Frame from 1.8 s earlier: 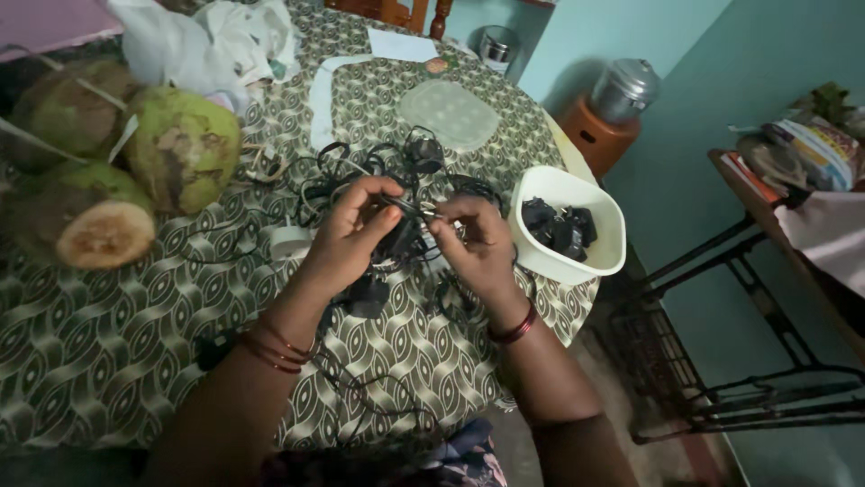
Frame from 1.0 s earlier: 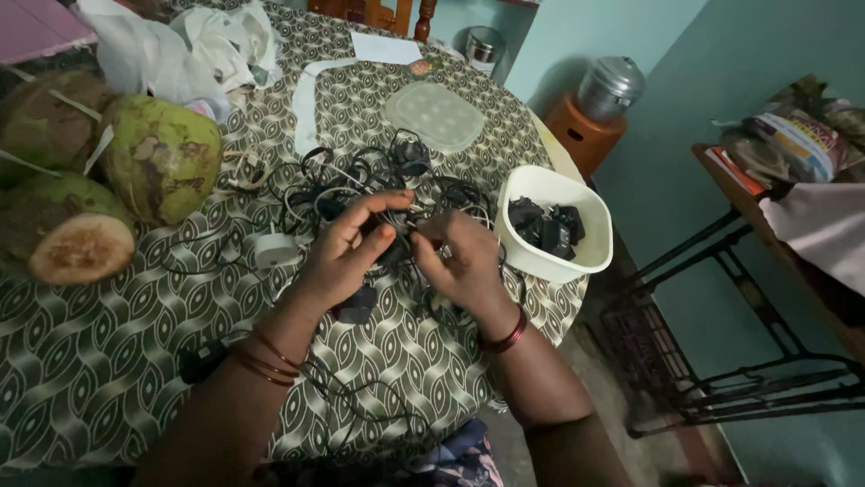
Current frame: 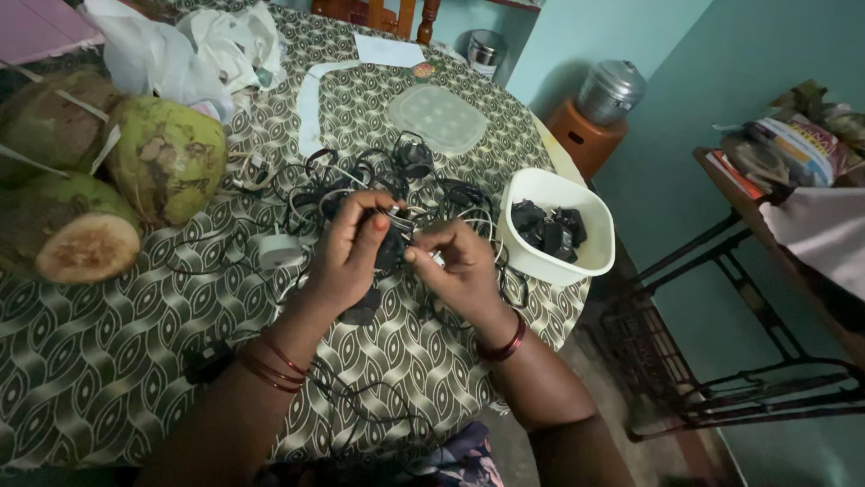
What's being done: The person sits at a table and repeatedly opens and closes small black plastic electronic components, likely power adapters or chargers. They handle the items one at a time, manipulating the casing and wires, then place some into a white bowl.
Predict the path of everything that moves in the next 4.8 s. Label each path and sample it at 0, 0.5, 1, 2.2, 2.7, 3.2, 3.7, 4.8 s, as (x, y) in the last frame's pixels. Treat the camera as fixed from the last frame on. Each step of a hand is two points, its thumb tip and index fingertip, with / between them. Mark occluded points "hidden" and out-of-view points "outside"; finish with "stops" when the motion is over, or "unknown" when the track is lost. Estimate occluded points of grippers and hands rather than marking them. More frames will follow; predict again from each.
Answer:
black power adapter with wound cord: (387, 246) (389, 249) (391, 254) (390, 239) (392, 242) (384, 224) (410, 228) (403, 249)
left hand: (382, 221)/(390, 206) (390, 224)/(397, 209) (397, 230)/(405, 217) (415, 257)/(408, 207) (417, 263)/(409, 204) (399, 239)/(382, 189) (410, 252)/(412, 204) (410, 261)/(407, 216)
right hand: (412, 255)/(424, 245) (418, 247)/(429, 236) (414, 258)/(424, 230) (416, 238)/(421, 225) (418, 244)/(423, 228) (420, 244)/(413, 218) (414, 248)/(440, 213) (433, 240)/(423, 229)

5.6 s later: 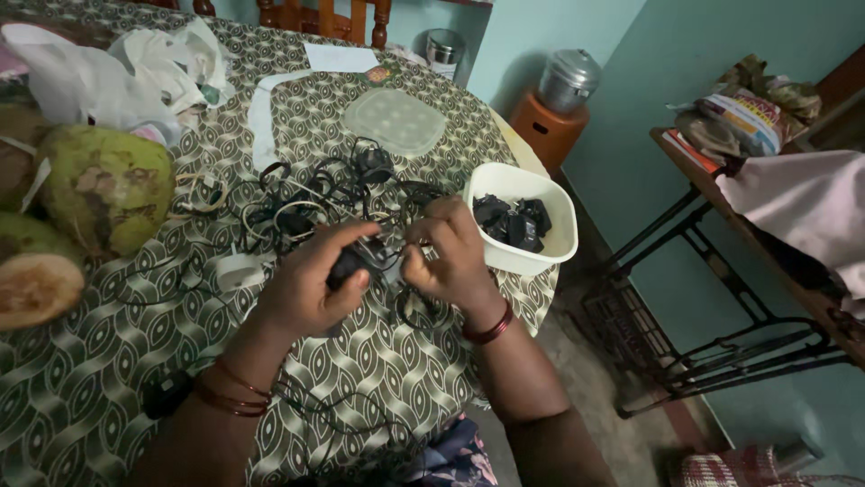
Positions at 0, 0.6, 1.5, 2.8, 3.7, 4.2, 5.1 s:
black power adapter with wound cord: (354, 264) (363, 242) (567, 213) (543, 240) stops
black power adapter with label: (324, 324) (324, 324) (324, 324) (324, 324) (324, 324) (324, 324) (332, 308)
tangle of black and white cables: (347, 210) (347, 210) (347, 210) (347, 210) (342, 234) (362, 221) (346, 226)
left hand: (362, 272)/(367, 225) (368, 253)/(348, 194) (389, 269)/(364, 197) (290, 212)/(275, 179) (282, 209)/(283, 198) (348, 281)/(331, 235) (347, 260)/(328, 207)
right hand: (407, 245)/(415, 232) (370, 279)/(373, 203) (546, 224)/(567, 190) (443, 263)/(437, 247) (380, 213)/(378, 203) (460, 169)/(453, 167) (389, 227)/(393, 210)

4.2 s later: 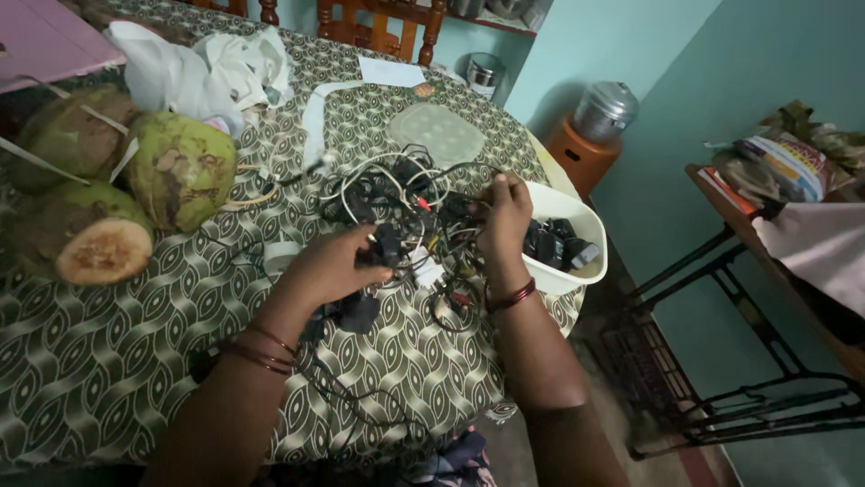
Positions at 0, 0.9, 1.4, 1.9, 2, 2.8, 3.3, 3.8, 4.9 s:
black power adapter with label: (357, 314) (372, 296) (346, 249) (360, 272) (366, 276) (366, 287) (355, 290) (364, 314) (386, 287)
left hand: (387, 274)/(375, 228) (394, 250)/(383, 199) (283, 189)/(287, 187) (333, 200)/(335, 192) (351, 209)/(352, 202) (370, 218)/(365, 205) (356, 210)/(364, 200) (377, 220)/(385, 199) (380, 235)/(385, 217)
right hand: (500, 177)/(494, 176) (433, 225)/(438, 209) (438, 219)/(438, 207) (428, 215)/(442, 174) (426, 214)/(449, 163) (415, 237)/(419, 224) (441, 219)/(434, 197) (377, 281)/(384, 216) (433, 216)/(432, 197)

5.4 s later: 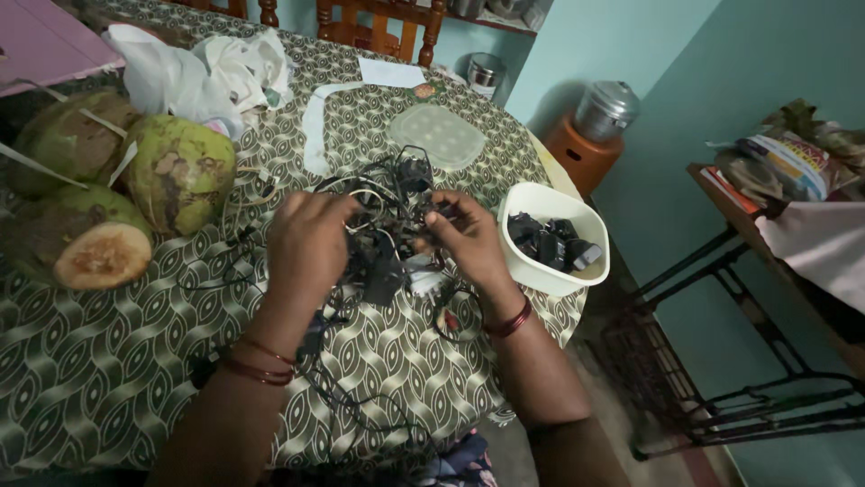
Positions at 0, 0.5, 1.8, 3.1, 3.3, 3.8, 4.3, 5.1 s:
black power adapter with label: (383, 279) (377, 274) hidden (376, 291) (374, 288) (349, 296) (343, 295) (350, 301)
left hand: (335, 218)/(351, 204) (328, 211)/(337, 195) (414, 287)/(414, 258) (387, 230)/(368, 233) (385, 229)/(375, 227) (353, 210)/(358, 204) (318, 200)/(323, 208) (367, 225)/(368, 211)
right hand: (432, 217)/(430, 199) (432, 218)/(427, 199) (443, 212)/(438, 188) (424, 235)/(425, 197) (427, 223)/(425, 203) (503, 192)/(497, 180) (580, 192)/(583, 177) (394, 246)/(388, 218)

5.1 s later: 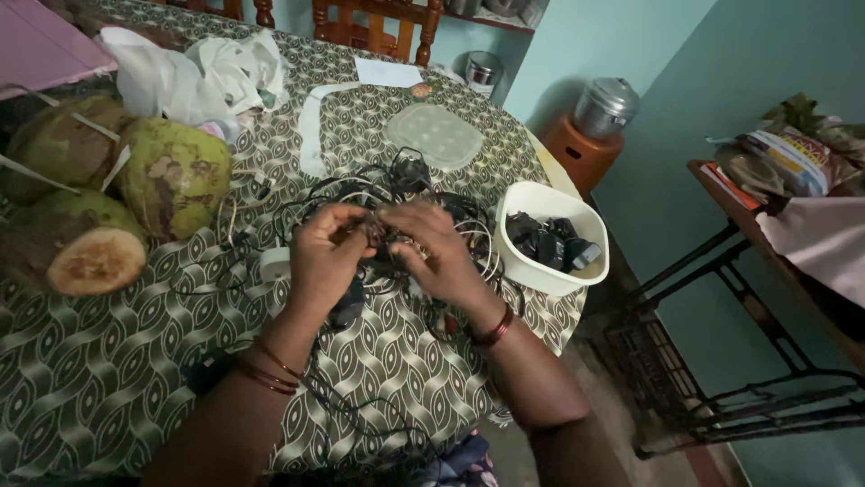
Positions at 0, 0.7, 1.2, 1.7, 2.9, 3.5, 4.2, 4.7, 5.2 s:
black power adapter with label: (347, 303) (347, 300) (344, 323) (348, 310) (349, 312) (345, 314) (330, 303) (379, 275) (397, 214)
left hand: (364, 227)/(364, 212) (358, 221)/(367, 216) (397, 280)/(399, 276) (353, 215)/(361, 225) (369, 233)/(389, 215) (372, 238)/(386, 231) (328, 203)/(342, 202) (337, 206)/(342, 182) (387, 233)/(380, 218)
right hand: (390, 248)/(384, 220) (462, 197)/(461, 196) (462, 198)/(461, 197) (466, 224)/(453, 219) (403, 250)/(419, 204) (483, 194)/(489, 197) (519, 176)/(524, 167) (378, 299)/(374, 243) (402, 240)/(422, 217)

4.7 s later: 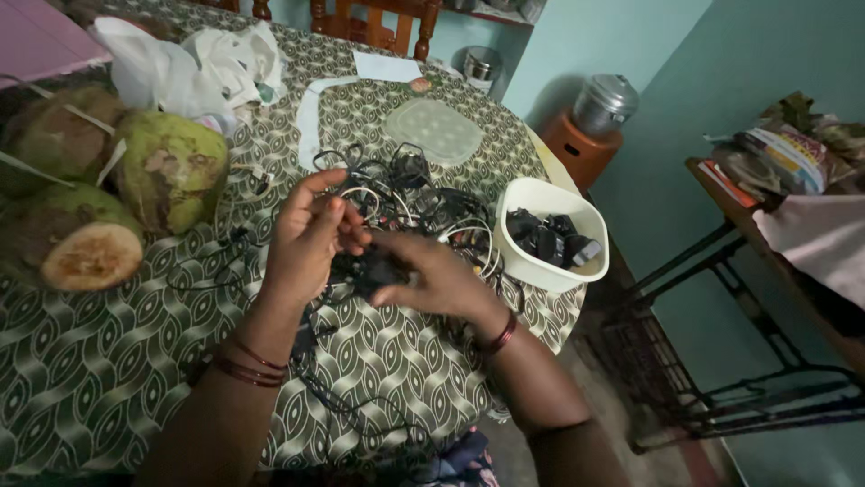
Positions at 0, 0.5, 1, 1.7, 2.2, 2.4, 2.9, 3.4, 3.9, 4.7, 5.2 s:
black power adapter with label: (380, 271) (398, 211) (366, 213) (385, 222) (387, 242) (352, 214) (371, 231) (384, 257) (351, 219) (376, 251) (337, 217)
left hand: (338, 201)/(344, 177) (388, 229)/(380, 215) (363, 210)/(349, 186) (376, 228)/(378, 195) (379, 251)/(392, 213) (347, 211)/(341, 182) (395, 245)/(374, 196) (402, 283)/(403, 235) (337, 205)/(342, 190) (395, 269)/(395, 240) (319, 195)/(337, 188)
right hand: (379, 295)/(375, 239) (403, 236)/(423, 213) (389, 248)/(388, 224) (423, 228)/(423, 206) (415, 234)/(424, 231) (390, 253)/(393, 231) (410, 258)/(406, 253) (415, 248)/(420, 240) (394, 265)/(388, 250) (410, 250)/(413, 245) (403, 249)/(398, 235)

